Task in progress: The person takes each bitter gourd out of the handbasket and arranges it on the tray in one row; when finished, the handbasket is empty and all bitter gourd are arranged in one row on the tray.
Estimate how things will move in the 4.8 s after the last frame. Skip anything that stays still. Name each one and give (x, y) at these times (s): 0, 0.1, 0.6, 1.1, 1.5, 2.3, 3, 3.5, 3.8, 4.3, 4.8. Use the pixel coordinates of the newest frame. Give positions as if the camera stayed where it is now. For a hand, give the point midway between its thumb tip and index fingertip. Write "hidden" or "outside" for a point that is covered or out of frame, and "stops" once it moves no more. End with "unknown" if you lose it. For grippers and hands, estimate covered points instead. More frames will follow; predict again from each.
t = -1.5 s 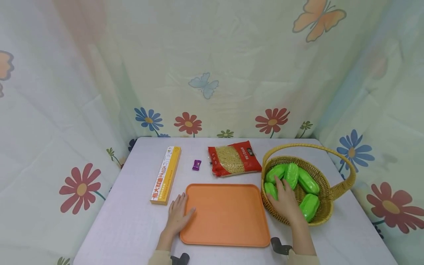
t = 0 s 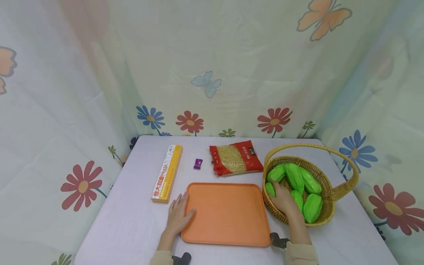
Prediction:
green bitter gourd: (273, 194) (273, 193) (277, 192) (277, 189) (274, 187) (256, 188) (232, 195) (218, 202) (213, 207) (206, 212) (201, 212)
right hand: (279, 188) (280, 187) (287, 181) (288, 175) (286, 174) (269, 176) (243, 183) (228, 189) (223, 194) (215, 199) (212, 199)

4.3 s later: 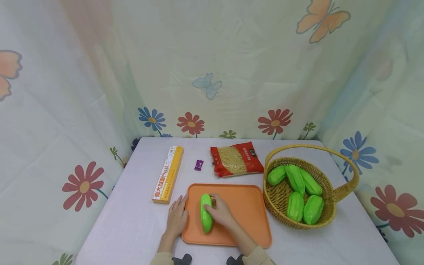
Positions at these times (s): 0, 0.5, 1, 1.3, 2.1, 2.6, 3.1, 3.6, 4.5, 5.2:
green bitter gourd: (206, 213) (202, 213) (195, 211) stops
right hand: (215, 200) (212, 200) (210, 201) (209, 203) (216, 199) (225, 194) (241, 186) (261, 180) (301, 185) (304, 190)

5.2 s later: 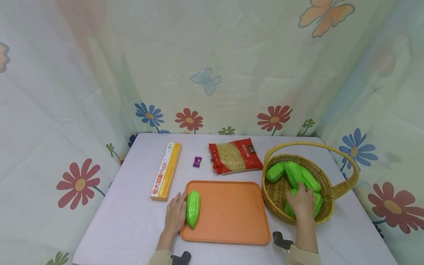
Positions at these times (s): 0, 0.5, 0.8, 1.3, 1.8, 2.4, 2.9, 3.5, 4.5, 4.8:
green bitter gourd: (293, 203) (288, 201) (284, 198) (280, 194) (279, 188) (266, 183) (252, 185) (232, 186) (207, 205) (206, 206)
right hand: (302, 187) (299, 189) (294, 190) (292, 182) (295, 175) (282, 173) (266, 175) (244, 175) (217, 193) (216, 194)

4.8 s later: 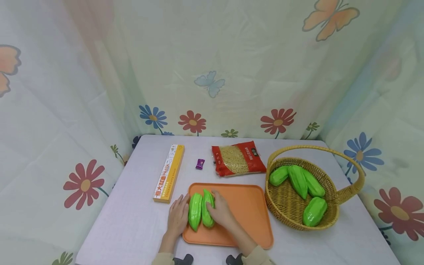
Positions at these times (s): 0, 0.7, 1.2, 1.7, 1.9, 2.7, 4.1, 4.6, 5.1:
right hand: (219, 197) (219, 200) (220, 200) (221, 201) (221, 200) (230, 191) (284, 177) (303, 170) (318, 169)

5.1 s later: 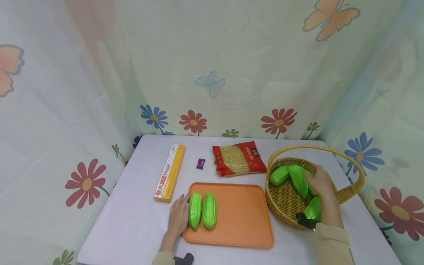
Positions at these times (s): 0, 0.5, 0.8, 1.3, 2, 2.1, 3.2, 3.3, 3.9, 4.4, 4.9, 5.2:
green bitter gourd: (299, 181) (298, 181) (297, 181) (294, 181) (289, 177) (289, 176) (279, 180) (276, 184) (258, 194) (239, 203) (228, 208) (224, 210)
right hand: (319, 169) (312, 175) (310, 176) (305, 173) (304, 166) (303, 165) (297, 168) (294, 171) (272, 181) (250, 190) (239, 195) (234, 198)

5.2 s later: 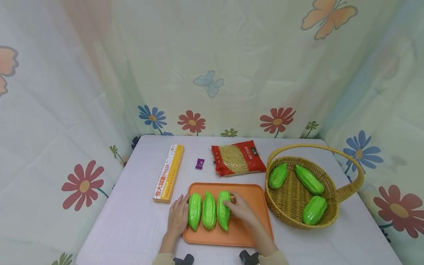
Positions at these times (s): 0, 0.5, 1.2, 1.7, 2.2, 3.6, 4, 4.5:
right hand: (234, 197) (232, 198) (230, 203) (234, 200) (241, 193) (303, 165) (304, 167) (301, 169)

